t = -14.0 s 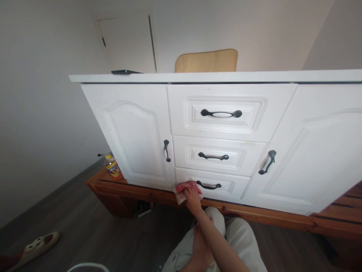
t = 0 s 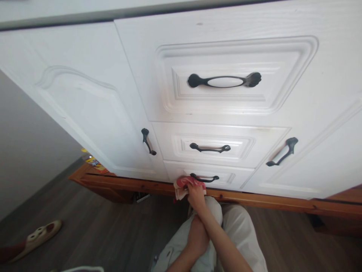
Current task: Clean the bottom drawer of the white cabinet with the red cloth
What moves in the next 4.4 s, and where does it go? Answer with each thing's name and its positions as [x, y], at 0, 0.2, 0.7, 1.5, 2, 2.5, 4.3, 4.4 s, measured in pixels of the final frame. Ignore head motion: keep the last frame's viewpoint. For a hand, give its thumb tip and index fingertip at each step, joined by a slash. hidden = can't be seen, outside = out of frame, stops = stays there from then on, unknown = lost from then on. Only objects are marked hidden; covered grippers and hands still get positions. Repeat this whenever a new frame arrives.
red patterned cloth: [187, 186] [224, 189] [242, 188] [234, 245] [236, 245] [236, 244] [238, 241] [238, 241]
left hand: [208, 223]/[212, 222] [209, 219]/[212, 226] [210, 219]/[211, 227] [215, 181]/[213, 183] [210, 181]/[212, 181] stops
right hand: [192, 193]/[187, 188] [227, 195]/[220, 189] [234, 192]/[236, 185] [249, 249]/[244, 242] [249, 248]/[243, 239] [249, 247]/[242, 237] [250, 235]/[239, 226] [252, 237]/[238, 227]

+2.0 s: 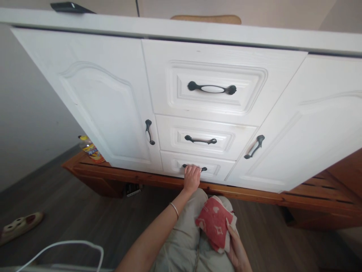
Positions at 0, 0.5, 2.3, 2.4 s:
right hand: [226, 223]/[222, 219] [226, 223]/[222, 218] [228, 213]/[220, 209] [229, 214]/[220, 210]

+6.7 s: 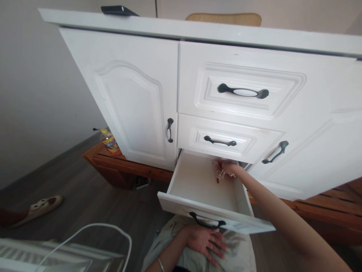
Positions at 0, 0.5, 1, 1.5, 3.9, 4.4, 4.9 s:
red patterned cloth: hidden [228, 204] [204, 198] [181, 193] hidden [263, 240] [252, 232]
white drawer with black handle: [209, 215] [209, 215] [209, 215] [209, 215] [210, 215] [211, 191] [210, 168]
left hand: [218, 231]/[224, 244] [218, 232]/[225, 242] [217, 231]/[224, 240] [217, 231]/[225, 238] [205, 215]/[212, 226] [208, 188]/[209, 195] [207, 165]/[209, 172]

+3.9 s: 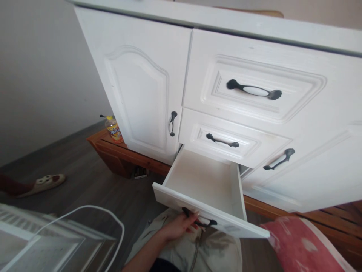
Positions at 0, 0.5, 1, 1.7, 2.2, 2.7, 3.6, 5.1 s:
red patterned cloth: hidden [253, 244] [244, 235] [241, 228] [207, 187] [181, 156] [238, 178] hidden
white drawer with black handle: [203, 212] [207, 189] [208, 167] stops
left hand: [198, 211]/[203, 223] [204, 185]/[204, 192] [206, 163]/[207, 171] [198, 206]/[191, 193] [200, 208]/[194, 196] unknown

